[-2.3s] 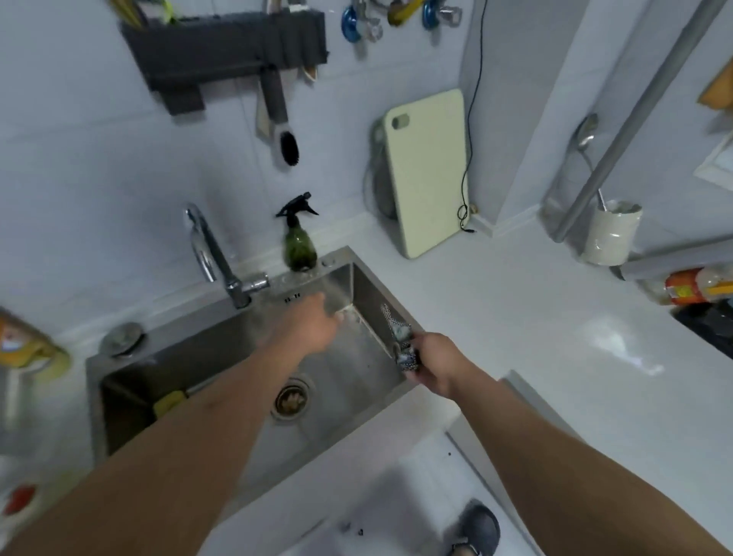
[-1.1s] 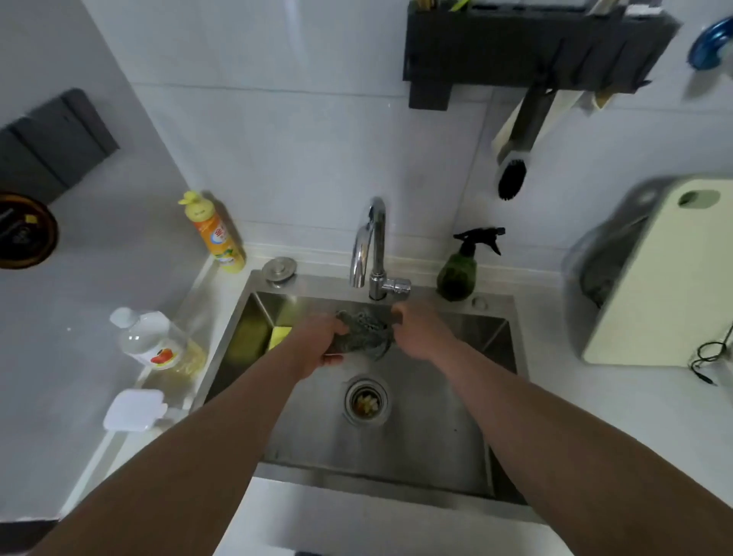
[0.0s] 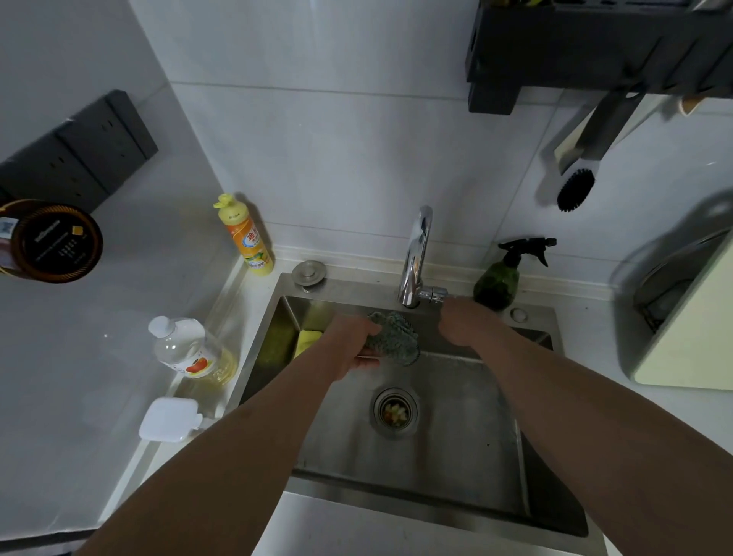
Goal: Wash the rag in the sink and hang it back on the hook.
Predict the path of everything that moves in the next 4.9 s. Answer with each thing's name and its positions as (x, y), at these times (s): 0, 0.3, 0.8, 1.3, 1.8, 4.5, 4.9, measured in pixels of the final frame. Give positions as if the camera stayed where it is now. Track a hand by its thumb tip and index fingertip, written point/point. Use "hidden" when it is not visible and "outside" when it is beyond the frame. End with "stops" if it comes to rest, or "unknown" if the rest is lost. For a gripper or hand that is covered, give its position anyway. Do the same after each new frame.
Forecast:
blue-grey rag: (394, 337) (393, 343) (387, 351) (404, 350) (397, 356) (392, 345) (381, 355)
left hand: (378, 330)/(376, 328) (375, 333)/(375, 333) (386, 328)/(386, 334) (393, 310)/(410, 332) (401, 329)/(410, 333) (393, 321)/(406, 328) (385, 318)/(398, 321)
right hand: (447, 320)/(451, 325) (447, 325)/(447, 324) (396, 325)/(391, 337) (398, 327)/(392, 325) (395, 320)/(385, 326) (390, 322)/(373, 323) (379, 316)/(372, 319)

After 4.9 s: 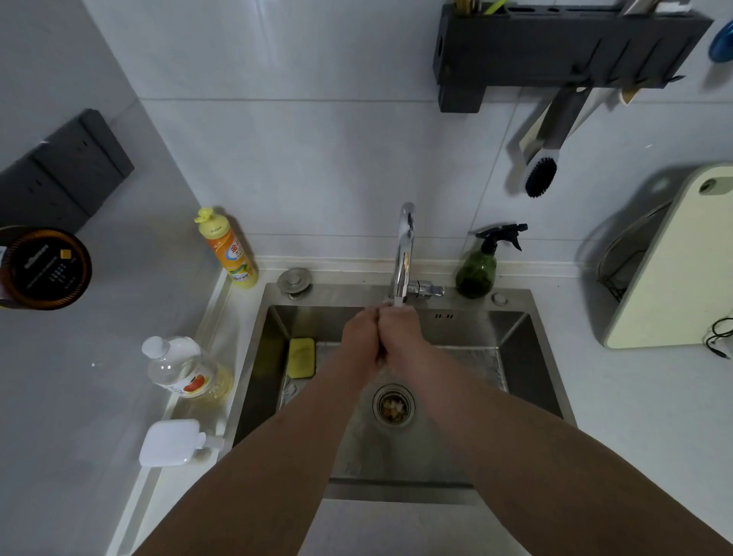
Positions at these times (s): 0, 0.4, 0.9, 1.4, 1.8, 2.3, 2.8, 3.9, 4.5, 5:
blue-grey rag: (380, 350) (390, 350) (419, 337) (392, 340) (391, 332) (391, 354) (414, 341) (407, 339) (416, 336) (427, 335)
left hand: (381, 314)/(393, 315) (392, 313)/(404, 322) (394, 310)/(392, 309) (387, 343)/(392, 327) (382, 323)/(384, 330) (387, 311)/(403, 311) (421, 312)/(414, 319) (404, 323)/(396, 313) (410, 324)/(419, 314) (424, 327)/(420, 319)
right hand: (374, 312)/(368, 316) (381, 304)/(377, 314) (420, 324)/(413, 326) (402, 296)/(380, 316) (380, 319)/(377, 309) (382, 311)/(375, 317) (402, 299)/(381, 316) (395, 298)/(382, 312) (403, 299)/(395, 313) (418, 307)/(402, 310)

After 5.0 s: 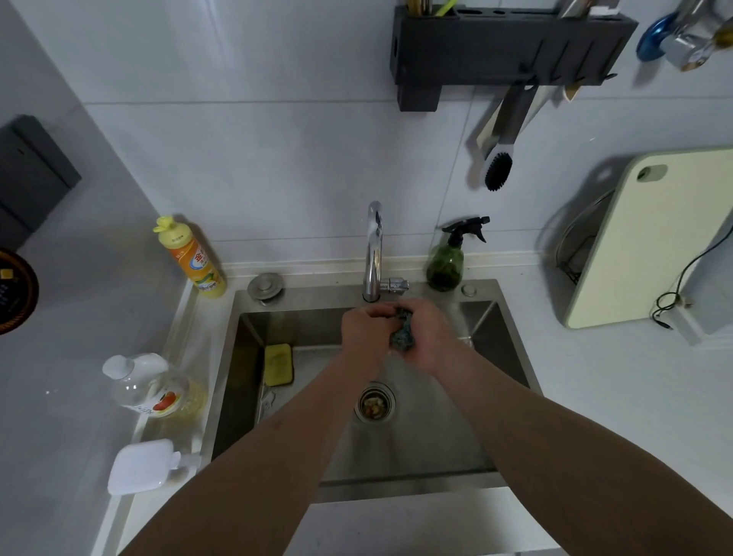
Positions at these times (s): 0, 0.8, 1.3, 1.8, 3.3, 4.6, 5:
blue-grey rag: (402, 330) (411, 329) (408, 324) (416, 325) (419, 326) hidden hidden
left hand: (399, 323)/(395, 315) (412, 332)/(420, 321) (404, 325)/(405, 322) (411, 324)/(414, 329) (413, 327)/(415, 323) (476, 275)/(447, 298) (480, 277)/(464, 289)
right hand: (392, 304)/(376, 308) (413, 286)/(409, 302) (395, 312)/(392, 310) (413, 303)/(408, 306) (410, 300)/(399, 311) (415, 287)/(415, 299) (395, 329)/(415, 322)

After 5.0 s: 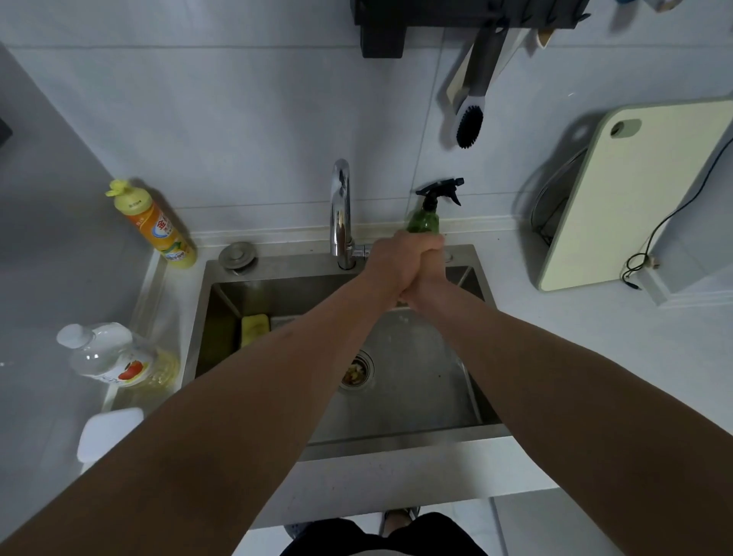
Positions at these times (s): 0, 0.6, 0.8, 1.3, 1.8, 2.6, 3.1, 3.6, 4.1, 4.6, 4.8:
blue-grey rag: hidden (433, 293) (428, 275) (424, 276) (430, 298) (421, 330) (455, 249) (486, 193) (522, 167) (522, 155) (522, 137)
left hand: (446, 236)/(431, 249) (451, 234)/(440, 265) (424, 276)/(422, 273) (393, 267)/(400, 270) (406, 245)/(407, 266) (396, 277)/(410, 259) (476, 124)/(479, 125) (523, 36)/(532, 38) (556, 30)/(562, 43) (545, 39)/(547, 50) (545, 30)/(533, 48)
right hand: (364, 293)/(385, 285) (426, 249)/(409, 260) (432, 278)/(420, 251) (444, 255)/(438, 265) (432, 260)/(428, 270) (427, 252)/(406, 268) (478, 142)/(436, 160) (559, 1)/(553, 21) (571, 25)/(569, 37) (571, 41)/(560, 53) (580, 19)/(566, 33)

